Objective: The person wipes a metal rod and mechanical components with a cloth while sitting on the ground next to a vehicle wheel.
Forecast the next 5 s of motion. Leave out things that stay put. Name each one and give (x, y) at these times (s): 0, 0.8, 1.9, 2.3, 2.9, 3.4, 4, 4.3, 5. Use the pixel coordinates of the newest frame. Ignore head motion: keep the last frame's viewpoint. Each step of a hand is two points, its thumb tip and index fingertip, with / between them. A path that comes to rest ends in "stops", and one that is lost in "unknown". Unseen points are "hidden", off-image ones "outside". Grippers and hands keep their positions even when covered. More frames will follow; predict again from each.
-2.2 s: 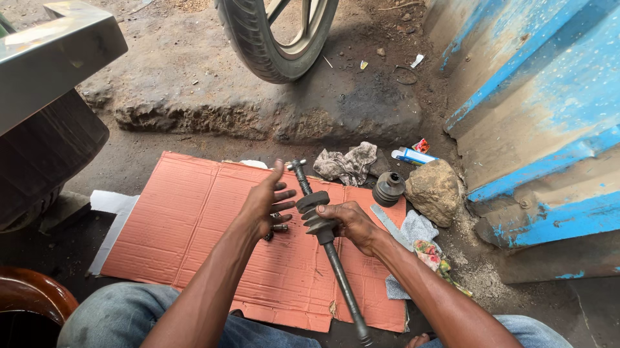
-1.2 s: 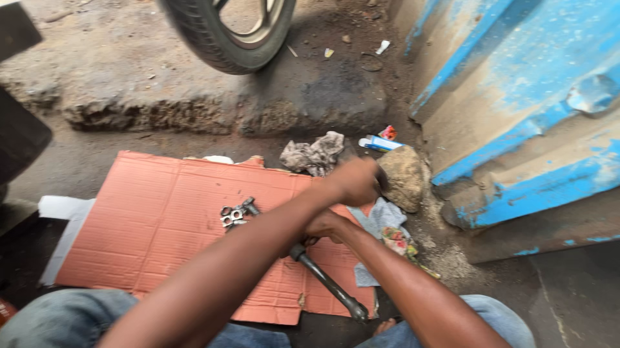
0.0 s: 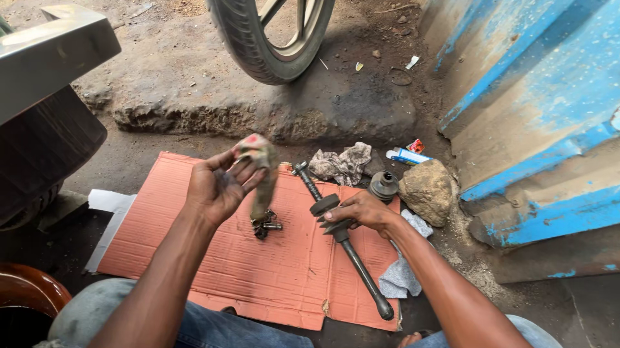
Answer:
metal axle shaft: (344, 241) (332, 239) (269, 215) (261, 218) (245, 210) (245, 209) (184, 189) (219, 194) (246, 197)
black ribbed rubber boot: (332, 217) (322, 214) (313, 234) (304, 246) (304, 239) (309, 237) (354, 229) (384, 204) (387, 162)
green and red patterned cloth: (259, 169) (261, 183) (230, 187) (220, 183) (211, 181) (211, 180) (138, 161) (188, 168) (223, 168)
left hand: (227, 156)/(240, 150) (261, 194)/(273, 188) (235, 177)/(232, 181) (192, 172)/(219, 170) (216, 172)/(214, 168) (209, 170)/(211, 169) (143, 147)/(142, 151) (185, 153)/(180, 154) (223, 158)/(223, 156)
right hand: (330, 217)/(332, 219) (317, 215)/(318, 216) (307, 253)/(306, 242) (289, 266)/(305, 250) (302, 259)/(316, 235) (302, 261)/(317, 236) (343, 246)/(345, 240) (375, 230)/(393, 191) (396, 167)/(379, 141)

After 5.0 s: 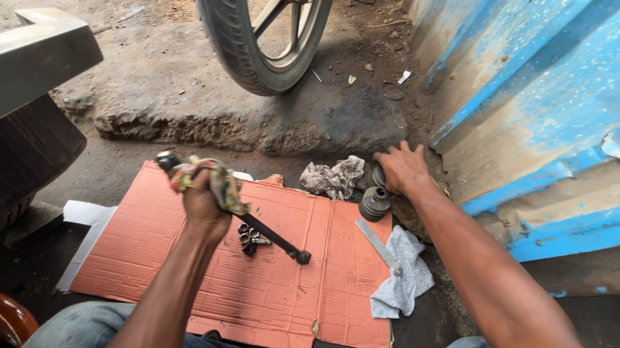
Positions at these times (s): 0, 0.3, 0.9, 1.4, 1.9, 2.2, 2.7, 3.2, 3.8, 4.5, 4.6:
metal axle shaft: (238, 212) (268, 216) (294, 225) (245, 224) (249, 227) (234, 213) (229, 213) (213, 210) (247, 228) (211, 211) (211, 210)
green and red patterned cloth: (215, 182) (254, 184) (298, 196) (218, 191) (230, 187) (211, 180) (200, 184) (178, 186) (212, 195) (172, 191) (174, 193)
left hand: (216, 170)/(215, 168) (268, 179)/(269, 176) (305, 181)/(304, 178) (213, 180)/(214, 178) (229, 173)/(221, 176) (207, 168)/(199, 166) (199, 174)/(191, 175) (161, 168)/(158, 166) (204, 178)/(201, 174) (155, 175)/(146, 178) (153, 180)/(150, 188)
right hand: (393, 182)/(376, 155) (404, 194)/(401, 162) (343, 253)/(342, 229) (350, 263)/(298, 252) (334, 268)/(290, 292) (348, 272)/(306, 285) (327, 270)/(302, 245) (342, 266)/(326, 248) (343, 304)/(295, 272) (342, 242)/(343, 215) (332, 236)/(341, 205)

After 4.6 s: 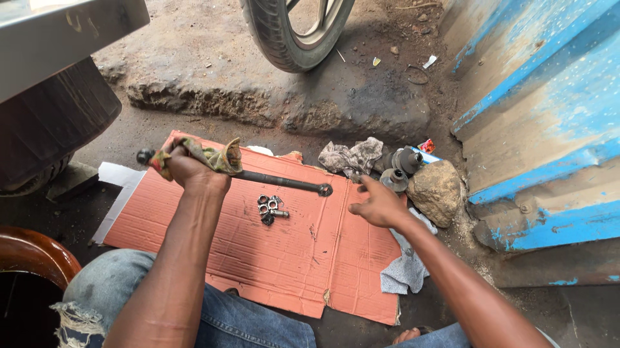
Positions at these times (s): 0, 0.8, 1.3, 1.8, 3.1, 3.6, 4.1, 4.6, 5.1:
metal axle shaft: (237, 174) (243, 176) (246, 174) (256, 187) (281, 197) (262, 197) (268, 197) (274, 196) (259, 194)
green and red patterned cloth: (203, 155) (210, 160) (213, 158) (227, 166) (252, 170) (230, 175) (237, 174) (247, 168) (225, 174)
stained off-white rag: (351, 157) (344, 151) (344, 154) (353, 184) (343, 226) (324, 227) (329, 228) (343, 248) (333, 222)
left hand: (185, 140)/(182, 147) (192, 147)/(191, 150) (195, 148)/(195, 150) (212, 155)/(214, 159) (238, 156)/(241, 158) (206, 166)/(215, 169) (223, 163)/(227, 167) (231, 157)/(237, 154) (202, 167)/(209, 175)
right hand: (351, 208)/(361, 179) (344, 163)/(351, 161) (355, 163)/(354, 159) (367, 195)/(370, 186) (348, 240)/(337, 225) (334, 229)/(330, 211) (330, 233)/(337, 212) (345, 247)/(339, 226) (345, 216)/(347, 210)

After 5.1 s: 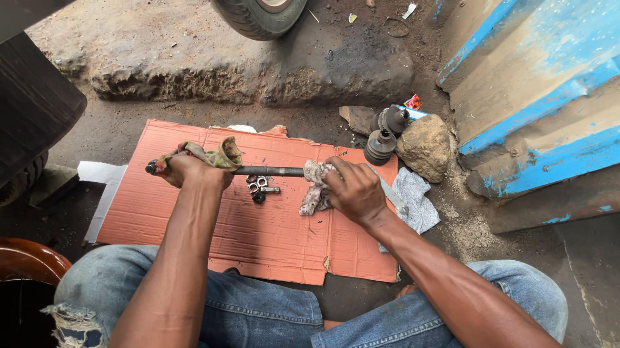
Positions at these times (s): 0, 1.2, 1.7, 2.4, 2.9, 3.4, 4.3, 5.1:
metal axle shaft: (242, 170) (242, 166) (242, 167) (335, 170) (348, 177) (348, 175) (361, 178) (374, 180)
green and red patterned cloth: (206, 156) (201, 152) (217, 146) (342, 151) (355, 155) (356, 161) (364, 129) (370, 140)
stained off-white rag: (316, 186) (325, 173) (327, 115) (392, 103) stops
left hand: (181, 151)/(189, 157) (183, 147)/(184, 152) (206, 137)/(206, 136) (349, 142)/(353, 141) (367, 152)/(368, 150) (366, 159)/(366, 158) (371, 127)/(374, 132) (375, 146)/(384, 151)
right hand: (332, 181)/(333, 175) (336, 167)/(335, 163) (339, 89)/(353, 69) (368, 175)/(366, 157) (372, 185)/(360, 151) (378, 164)/(371, 157) (384, 148)/(374, 145) (383, 157)/(376, 135)

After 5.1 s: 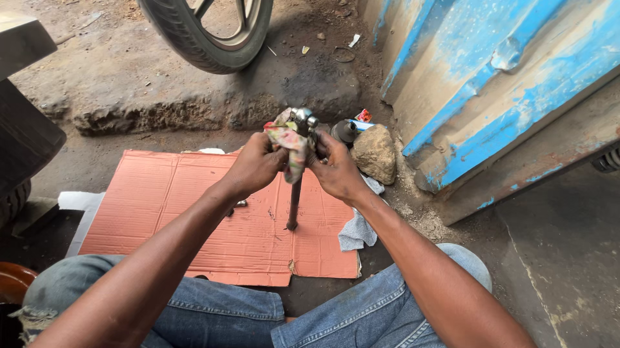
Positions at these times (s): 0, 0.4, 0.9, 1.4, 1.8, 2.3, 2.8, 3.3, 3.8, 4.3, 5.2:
metal axle shaft: (297, 176) (301, 175) (294, 157) (295, 156) (294, 157) (283, 156) (283, 155) (289, 149) (286, 152) (289, 154) (295, 152)
green and red patterned cloth: (290, 143) (294, 130) (282, 118) (282, 135) (281, 136) (290, 146) (291, 143) (293, 143) (287, 144) (291, 140) (290, 157)
left hand: (294, 147)/(303, 151) (296, 144)/(298, 144) (285, 130)/(290, 125) (278, 151)/(278, 148) (279, 154)/(281, 143) (289, 144)/(287, 146) (301, 139)/(296, 153) (296, 138)/(300, 148) (286, 130)/(285, 127) (287, 135)/(290, 136) (284, 154)/(282, 161)
right hand: (300, 156)/(297, 139) (305, 137)/(304, 124) (295, 125)/(291, 121) (292, 135)/(297, 122) (291, 154)/(290, 136) (296, 160)/(299, 153) (294, 160)/(314, 171) (294, 151)/(302, 115) (288, 145)/(289, 123) (279, 140)/(284, 135) (286, 166)/(295, 157)

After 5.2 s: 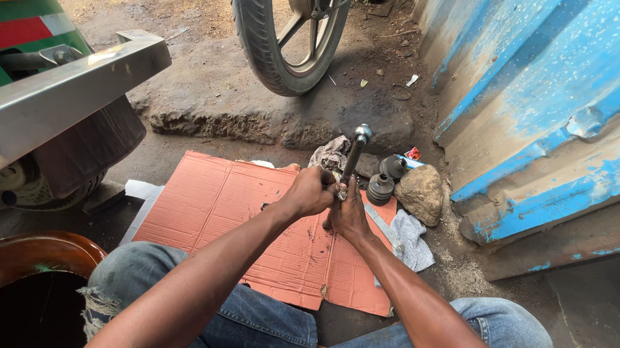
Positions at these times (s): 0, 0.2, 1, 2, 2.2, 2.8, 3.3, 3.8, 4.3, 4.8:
metal axle shaft: (344, 184) (342, 185) (342, 185) (272, 185) (274, 197) (263, 200) (258, 197) (258, 191) (251, 194) (247, 198)
green and red patterned cloth: (338, 188) (336, 194) (333, 210) (305, 210) (309, 219) (319, 215) (289, 214) (305, 210) (305, 216) (365, 220)
left hand: (334, 185)/(331, 191) (332, 191)/(330, 196) (326, 211)/(321, 213) (297, 179)/(290, 187) (299, 193)/(293, 198) (270, 180)/(262, 189) (280, 185)/(276, 189) (267, 176)/(263, 179) (259, 176)/(251, 182) (256, 182)/(249, 186)
right hand: (332, 195)/(341, 187) (328, 197)/(339, 185) (331, 219)/(331, 202) (304, 209)/(310, 214) (313, 207)/(320, 213) (308, 196)/(317, 187) (287, 225)/(302, 216) (313, 222)/(319, 210) (318, 228)/(310, 203) (364, 208)/(361, 197)

